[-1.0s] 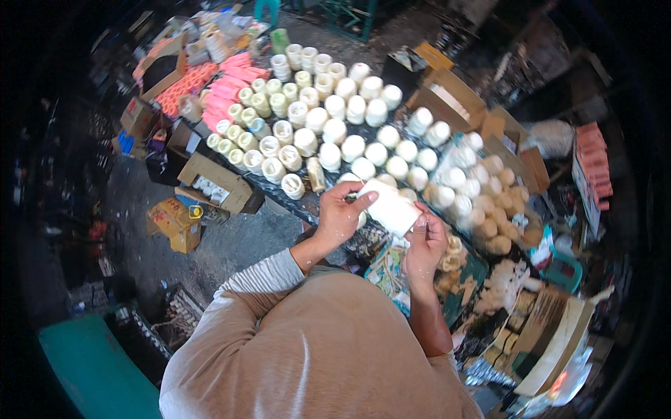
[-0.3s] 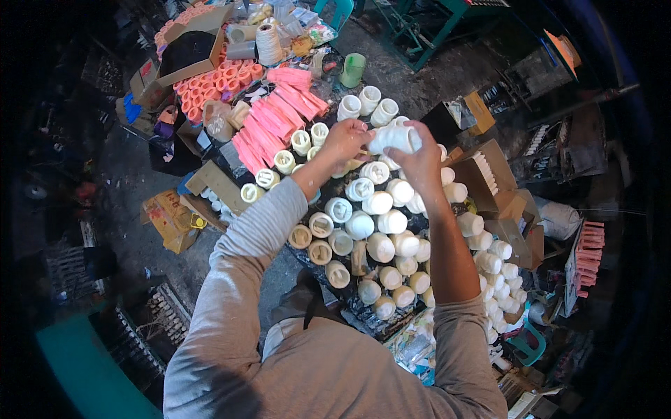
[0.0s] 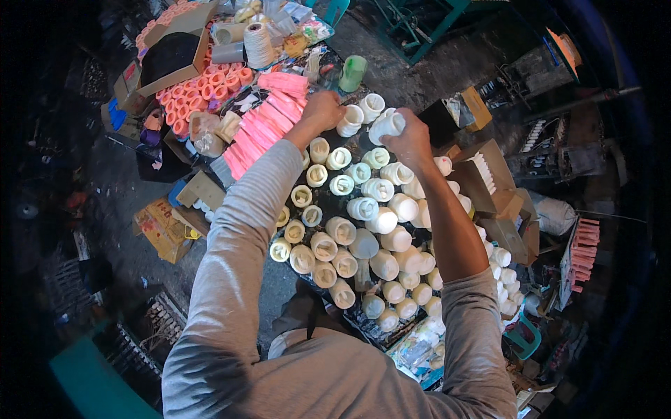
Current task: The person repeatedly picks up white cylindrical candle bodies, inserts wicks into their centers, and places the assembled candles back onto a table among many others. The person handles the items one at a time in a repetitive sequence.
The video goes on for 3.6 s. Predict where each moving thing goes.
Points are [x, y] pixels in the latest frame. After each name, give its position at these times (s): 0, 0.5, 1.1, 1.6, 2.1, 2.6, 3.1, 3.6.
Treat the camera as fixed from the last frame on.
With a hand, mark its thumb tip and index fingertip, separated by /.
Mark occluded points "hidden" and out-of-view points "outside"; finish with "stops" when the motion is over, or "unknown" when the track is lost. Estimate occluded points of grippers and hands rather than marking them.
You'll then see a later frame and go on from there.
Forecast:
white cylindrical candle body: [387, 126] [362, 137] [368, 136] stops
left hand: [343, 111]/[337, 102] [340, 112]/[345, 108] [345, 113]/[342, 109] [376, 130]/[383, 106] [369, 126]/[380, 104] [377, 132]/[396, 124] [390, 160]/[408, 155] [388, 160]/[400, 158]
right hand: [383, 138]/[395, 114] [360, 150]/[367, 126] [399, 147]/[412, 133] [412, 250]/[422, 242] [392, 299]/[402, 290] [385, 314]/[394, 306] [383, 324]/[393, 317] [379, 326]/[390, 320]

